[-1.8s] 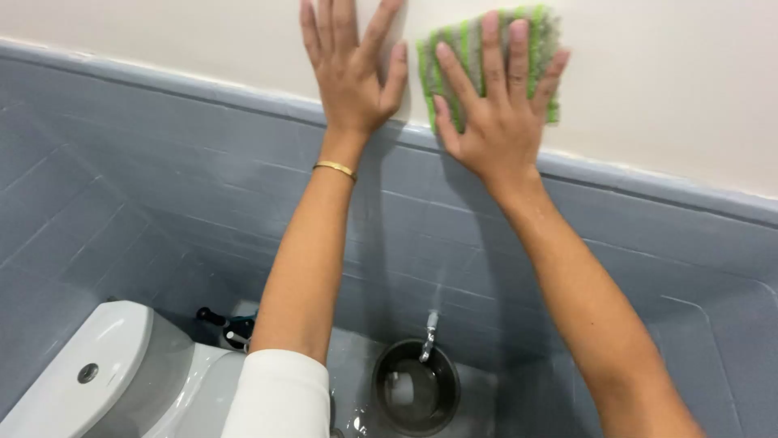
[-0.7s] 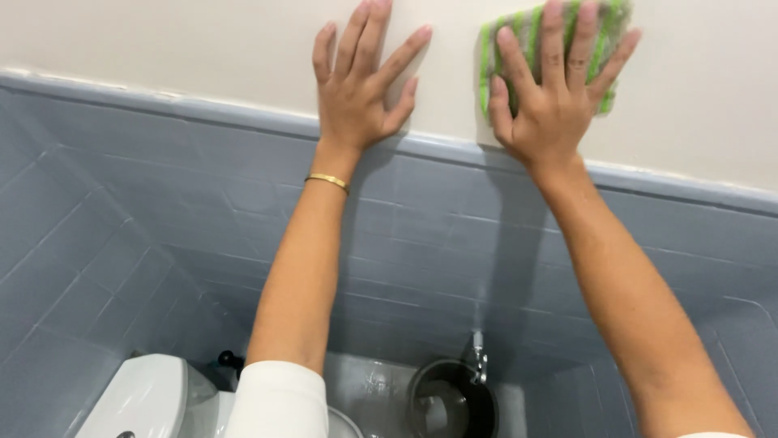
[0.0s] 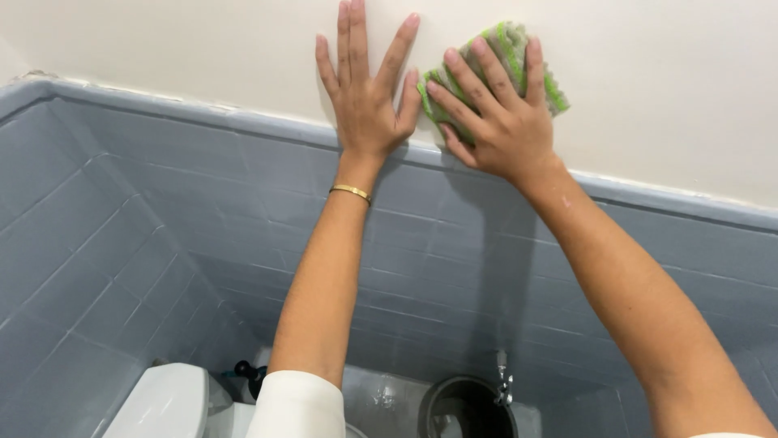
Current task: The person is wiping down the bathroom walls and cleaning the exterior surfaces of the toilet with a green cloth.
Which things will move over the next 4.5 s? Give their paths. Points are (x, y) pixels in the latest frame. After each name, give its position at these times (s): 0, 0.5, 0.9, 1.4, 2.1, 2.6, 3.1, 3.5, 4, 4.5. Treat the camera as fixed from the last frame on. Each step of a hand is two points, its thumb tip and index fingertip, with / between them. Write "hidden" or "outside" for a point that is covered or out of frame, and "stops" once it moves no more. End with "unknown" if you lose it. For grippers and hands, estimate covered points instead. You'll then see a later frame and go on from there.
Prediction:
green and gray striped cloth: (492, 85) (470, 79) (471, 29) outside outside (381, 32) (389, 39) (382, 60) outside (323, 21)
left hand: (416, 72)/(412, 22) (394, 71)/(404, 25) (375, 60)/(369, 17) (373, 63)/(362, 20) (374, 73)/(334, 22) (372, 88)/(340, 29) (390, 77)/(367, 30) (386, 86)/(396, 51) (371, 12)/outside (364, 55)/outside
right hand: (435, 115)/(424, 76) (416, 118)/(401, 73) (408, 60)/(400, 4) (398, 8)/outside (345, 33)/outside (326, 54)/(314, 2) (408, 89)/(397, 61) (430, 112)/(452, 66) (429, 118)/(450, 66) (405, 83)/(403, 25)

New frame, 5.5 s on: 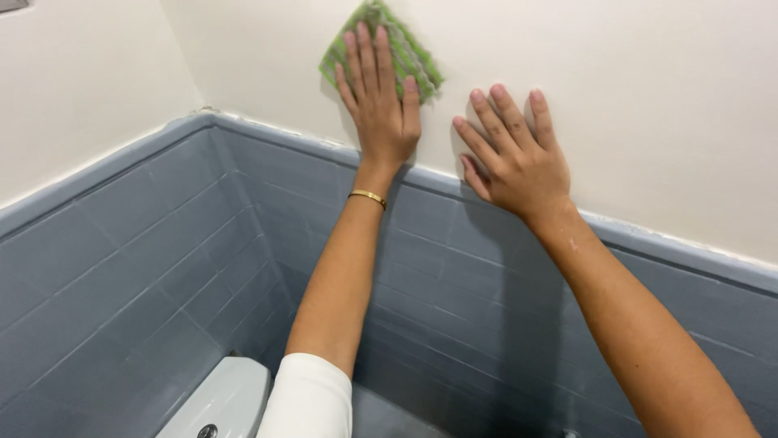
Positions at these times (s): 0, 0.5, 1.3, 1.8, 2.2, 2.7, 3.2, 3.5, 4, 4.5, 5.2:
green and gray striped cloth: (379, 58) (377, 1) outside outside outside outside (362, 35) (351, 61) (377, 101) (373, 98) (379, 37)
left hand: (410, 79)/(380, 34) (411, 12)/outside unknown
right hand: (460, 152)/(453, 108) (459, 153)/(456, 109) (461, 152)/(457, 111) (463, 157)/(460, 114) (461, 157)/(457, 114) (465, 151)/(483, 89) (467, 152)/(477, 98) stops

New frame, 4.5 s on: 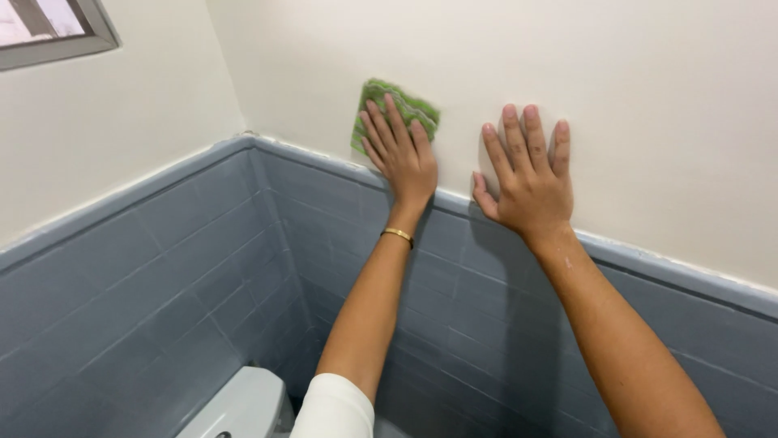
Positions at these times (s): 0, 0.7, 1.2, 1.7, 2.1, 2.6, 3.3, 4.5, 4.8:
green and gray striped cloth: (395, 122) (402, 70) (378, 75) (362, 50) (413, 7) outside (361, 10) (344, 69) (328, 85)
left hand: (420, 125)/(392, 98) (428, 85)/(407, 50) (402, 89)/(383, 54) (385, 59)/(360, 25) (441, 27)/outside (368, 8)/outside (385, 27)/outside (366, 79)/(346, 46) (348, 89)/(324, 61)

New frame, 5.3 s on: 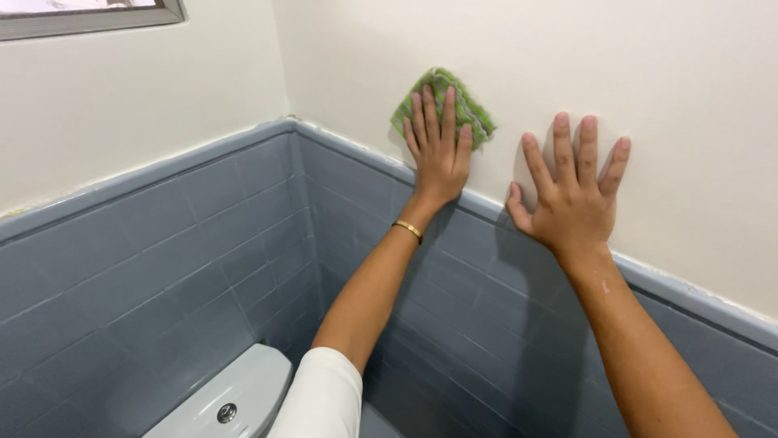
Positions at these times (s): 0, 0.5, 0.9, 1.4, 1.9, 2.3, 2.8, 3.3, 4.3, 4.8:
green and gray striped cloth: (442, 117) (388, 94) (351, 92) (377, 112) (453, 141) (459, 133) (387, 105) (348, 99) (488, 140) (436, 88)
left hand: (466, 129)/(447, 91) (406, 102)/(387, 72) (363, 91)/(343, 69) (394, 109)/(368, 87) (481, 151)/(453, 117) (490, 151)/(468, 113) (405, 115)/(385, 86) (364, 103)/(343, 81) (526, 162)/(513, 124) (462, 100)/(443, 67)
right hand: (517, 177)/(526, 127) (513, 176)/(523, 127) (512, 175)/(520, 127) (514, 173)/(520, 128) (516, 173)/(521, 129) (515, 170)/(520, 130) (513, 170)/(518, 127) (510, 169)/(515, 124) (505, 171)/(544, 127) (511, 164)/(543, 121)

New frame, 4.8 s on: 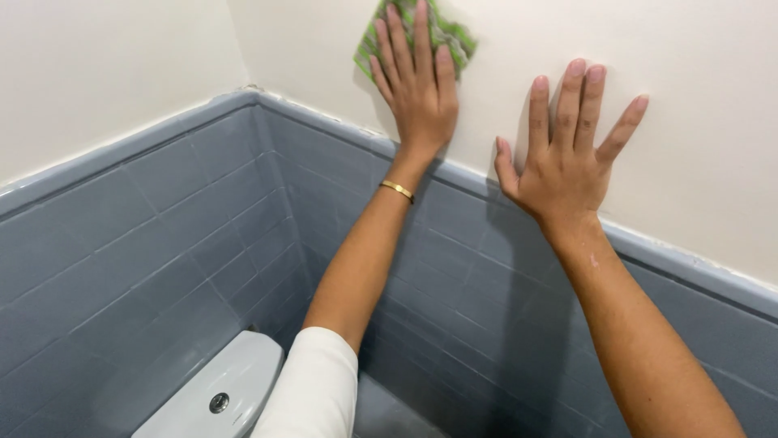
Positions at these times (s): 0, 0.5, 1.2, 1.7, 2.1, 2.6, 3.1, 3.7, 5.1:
green and gray striped cloth: (415, 43) (329, 22) (382, 33) (448, 71) (449, 64) (393, 16) outside (375, 2) (468, 19)
left hand: (445, 56)/(421, 16) (356, 14)/outside (407, 36)/outside (482, 86)/(453, 43) (481, 81)/(456, 37) (419, 25)/outside outside (400, 6)/outside (497, 27)/outside
right hand: (503, 129)/(539, 78) (498, 124)/(530, 78) (498, 128)/(533, 74) (505, 130)/(535, 73) (519, 123)/(536, 76) (510, 122)/(532, 73) (501, 121)/(524, 75) (500, 122)/(524, 71) (597, 117)/(632, 67)

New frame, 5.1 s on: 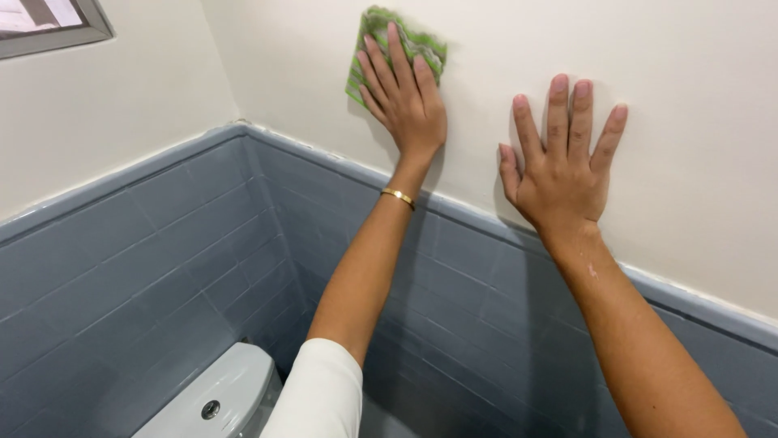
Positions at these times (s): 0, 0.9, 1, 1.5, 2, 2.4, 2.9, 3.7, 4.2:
green and gray striped cloth: (396, 61) (338, 42) (348, 45) (428, 114) (418, 101) (354, 48) (298, 26) (458, 93) (422, 27)
left hand: (421, 67)/(392, 34) (358, 39)/(329, 10) (369, 48)/(342, 17) (457, 125)/(432, 88) (446, 112)/(420, 77) (374, 42)/(345, 12) (317, 19)/outside (492, 102)/(462, 63) (451, 22)/outside
right hand: (504, 135)/(517, 95) (501, 136)/(514, 95) (501, 137)/(514, 94) (500, 139)/(516, 96) (498, 142)/(516, 97) (498, 142)/(517, 97) (492, 142)/(514, 95) (562, 110)/(579, 52) (560, 117)/(584, 52)

